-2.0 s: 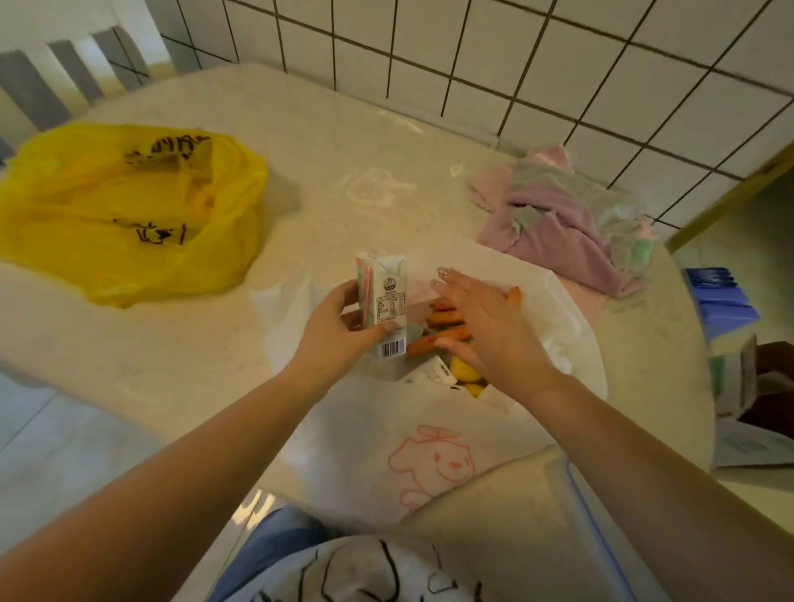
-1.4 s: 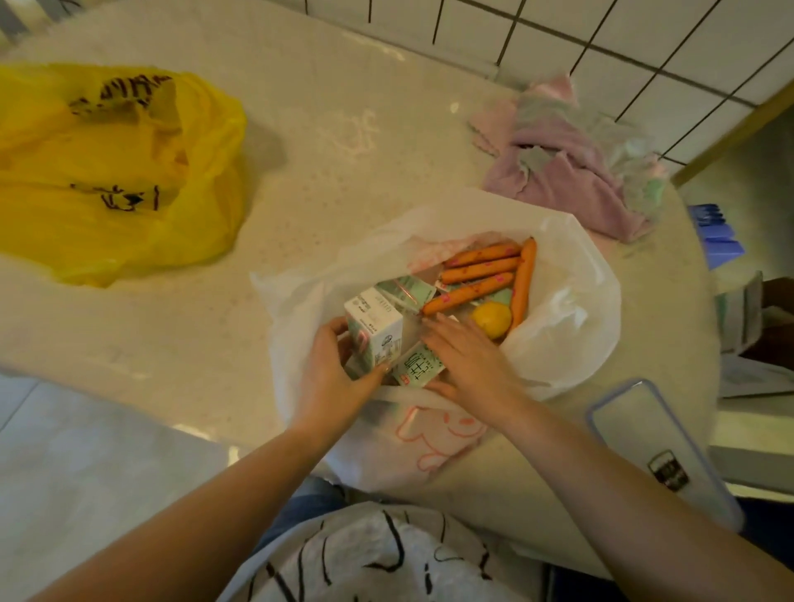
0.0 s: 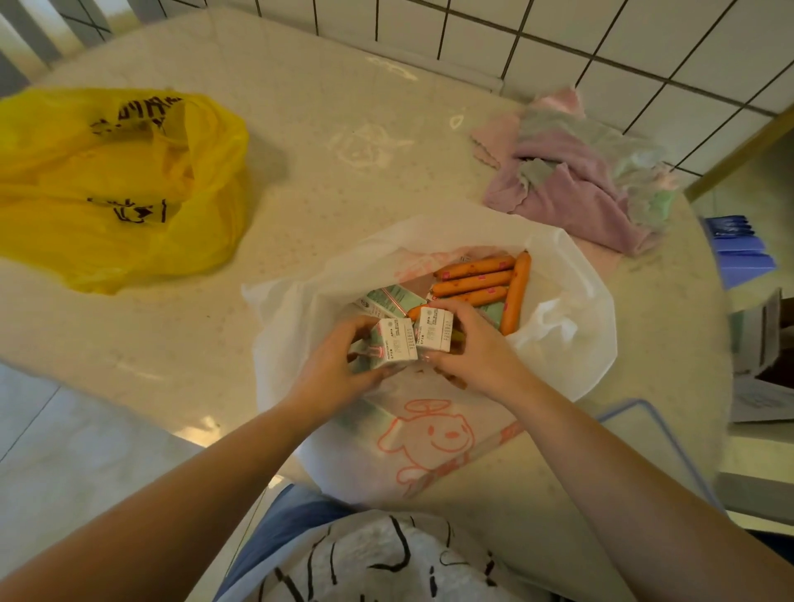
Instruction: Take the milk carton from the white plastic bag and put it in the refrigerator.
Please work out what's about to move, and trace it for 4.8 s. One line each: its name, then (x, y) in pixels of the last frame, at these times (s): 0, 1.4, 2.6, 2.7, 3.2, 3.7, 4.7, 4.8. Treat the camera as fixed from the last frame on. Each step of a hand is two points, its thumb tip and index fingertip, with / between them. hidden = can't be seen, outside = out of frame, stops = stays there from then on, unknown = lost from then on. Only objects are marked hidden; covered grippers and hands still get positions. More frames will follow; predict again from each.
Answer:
small white milk carton: (393, 343) outside outside outside outside outside outside outside
small white milk carton: (434, 331) hidden outside outside outside outside outside outside

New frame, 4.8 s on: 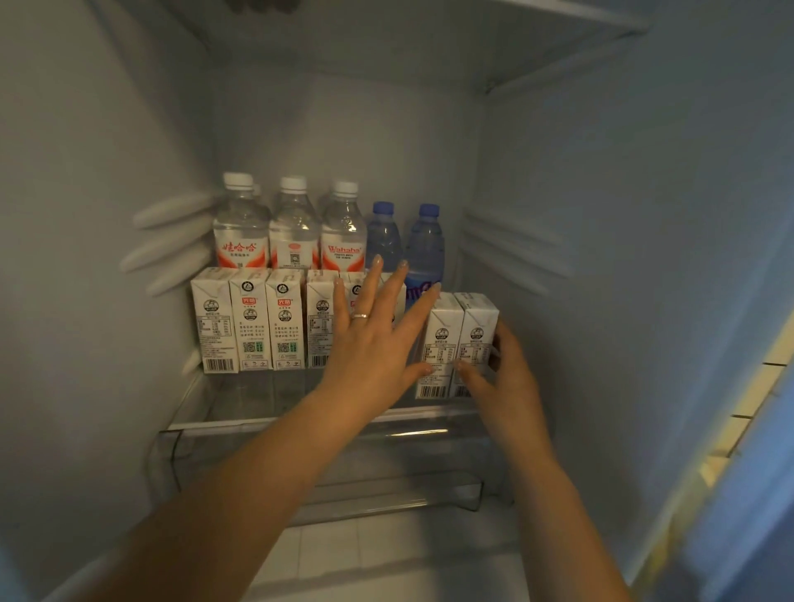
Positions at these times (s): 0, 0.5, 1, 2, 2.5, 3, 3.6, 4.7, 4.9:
small white milk carton: (438, 345) (426, 332) (422, 320) (424, 338) (424, 338) hidden hidden hidden hidden
small white milk carton: (475, 344) (459, 331) (451, 319) (456, 338) (456, 338) hidden hidden hidden hidden
left hand: (431, 365)/(429, 277) (422, 347)/(417, 273) (409, 346)/(404, 279) outside/(349, 491) outside unknown
right hand: (454, 362)/(474, 316) (438, 350)/(461, 303) (433, 339)/(454, 296) (440, 577)/(468, 466) unknown

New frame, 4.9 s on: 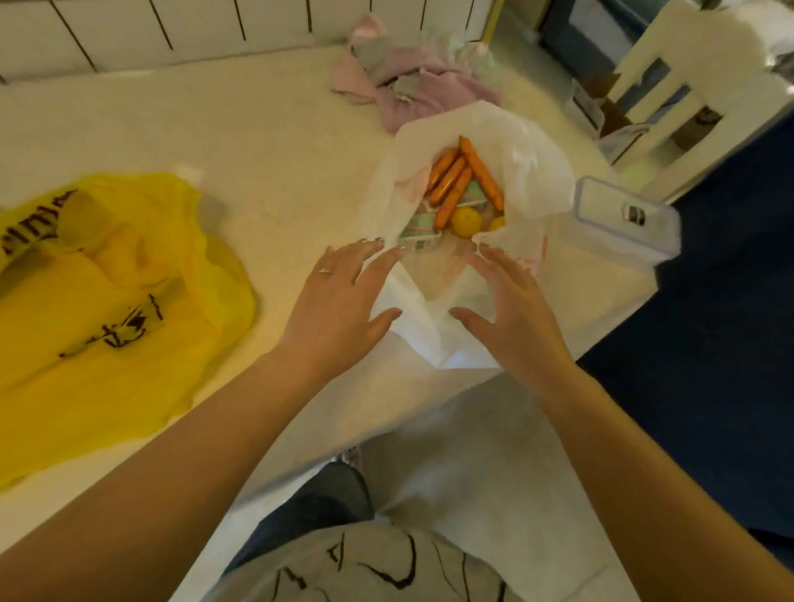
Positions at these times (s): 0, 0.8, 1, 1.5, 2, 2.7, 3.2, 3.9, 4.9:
small white milk carton: hidden hidden (474, 309) (474, 309) (485, 308) (469, 258) (450, 264) (443, 269) (443, 269)
small white milk carton: (422, 231) (422, 231) (422, 231) (422, 231) (422, 231) (422, 231) (422, 231) (422, 231) (385, 241)
white plastic bag with red print: (465, 230) (461, 237) (456, 245) (459, 251) (462, 244) (462, 244) (462, 244) (462, 244) (442, 261)
left hand: (394, 310)/(391, 246) (459, 340)/(424, 311) (457, 363)/(429, 333) (499, 396)/(466, 340) (488, 320)/(475, 277) (467, 284)/(444, 246) (460, 284)/(436, 253) (396, 248)/(415, 218) (338, 249)/(345, 220)
right hand: (453, 306)/(468, 247) (479, 321)/(437, 291) (488, 319)/(459, 317) (521, 345)/(497, 342) (499, 309)/(486, 278) (480, 273)/(459, 224) (461, 280)/(434, 239) (446, 218)/(426, 195) (394, 250)/(373, 222)

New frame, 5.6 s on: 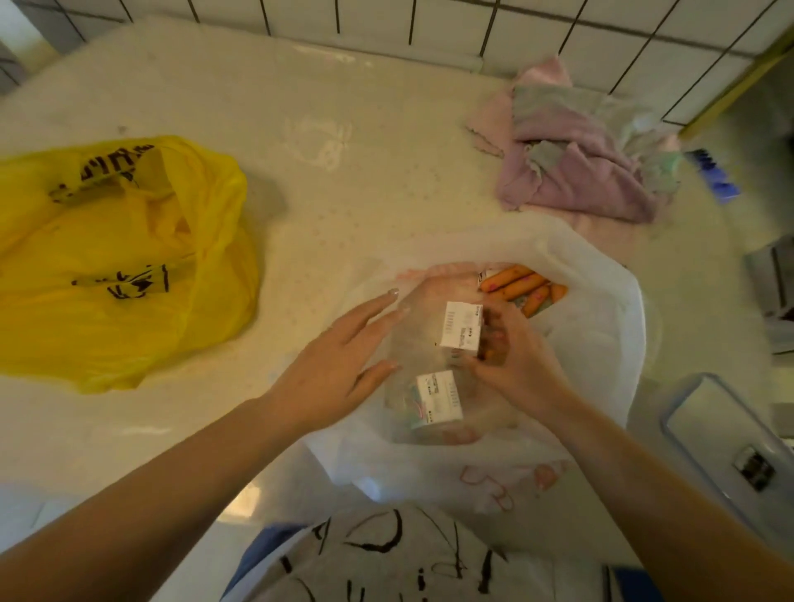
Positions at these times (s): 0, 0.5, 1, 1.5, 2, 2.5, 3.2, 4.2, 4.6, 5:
small white milk carton: (433, 401) (436, 398) (427, 391) (59, 534) hidden hidden hidden hidden hidden outside
small white milk carton: (460, 329) (483, 392) (488, 388) (179, 467) hidden hidden hidden hidden hidden outside
left hand: (400, 357)/(403, 303) (450, 431)/(423, 349) (440, 415)/(419, 355) (92, 551)/outside unknown
right hand: (451, 358)/(464, 308) (477, 417)/(488, 370) (471, 412)/(476, 361) (220, 478)/(142, 416) unknown

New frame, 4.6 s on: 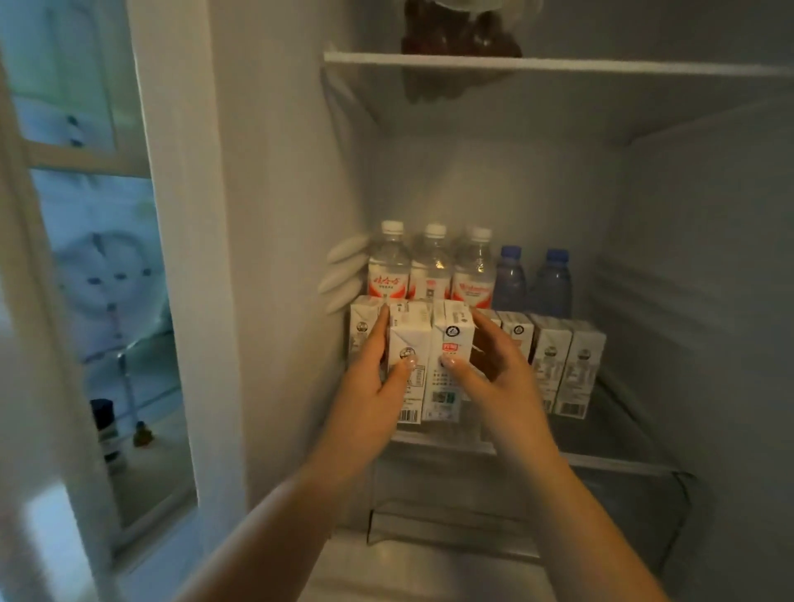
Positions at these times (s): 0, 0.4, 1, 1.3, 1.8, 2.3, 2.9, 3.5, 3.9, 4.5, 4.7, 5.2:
small white milk carton: (408, 361) (386, 374) (381, 371) (362, 364) (355, 353) (355, 364) (355, 364) hidden hidden hidden hidden hidden
small white milk carton: (449, 360) (420, 374) (414, 372) (393, 365) (387, 355) (389, 366) (389, 366) hidden hidden hidden hidden hidden
left hand: (409, 355)/(394, 299) (385, 352)/(379, 318) (394, 393)/(364, 350) (371, 376)/(346, 337) (375, 372)/(346, 334) (407, 423)/(390, 363) outside unknown
right hand: (443, 361)/(466, 305) (413, 371)/(433, 326) (411, 390)/(423, 342) (392, 380)/(405, 336) (379, 375)/(390, 331) (430, 426)/(445, 369) outside unknown

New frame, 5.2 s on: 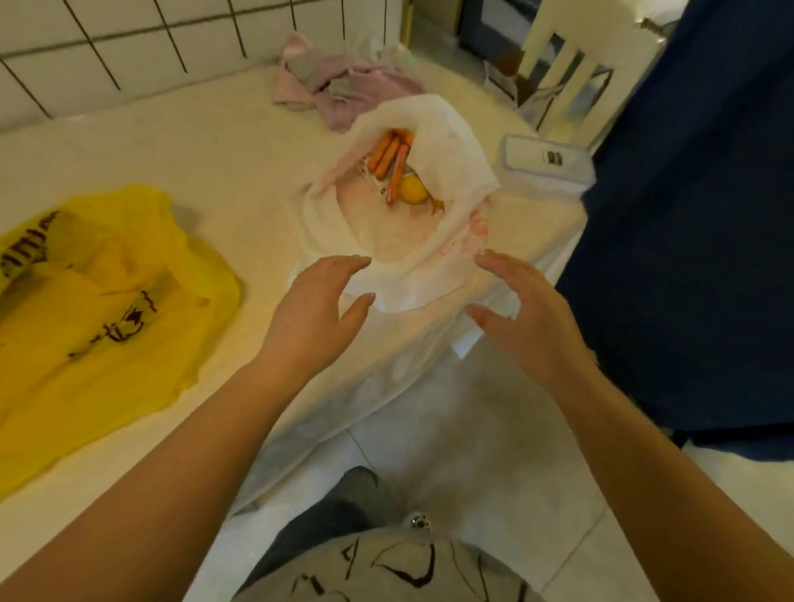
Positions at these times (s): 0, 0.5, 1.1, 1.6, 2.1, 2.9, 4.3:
bunch of orange sausages: (385, 153) (385, 153) (385, 153) (385, 153) (385, 153) (371, 154) (353, 166)
left hand: (370, 293)/(366, 256) (385, 175)/(378, 155) (376, 167)/(366, 150) (362, 161)/(353, 141) (352, 150)/(349, 146) (374, 171)/(365, 169) (382, 197)/(375, 178)
right hand: (464, 304)/(472, 254) (447, 166)/(440, 129) (406, 134)/(386, 150) (389, 133)/(366, 138) (390, 127)/(371, 133) (388, 161)/(371, 160) (387, 158)/(368, 152)

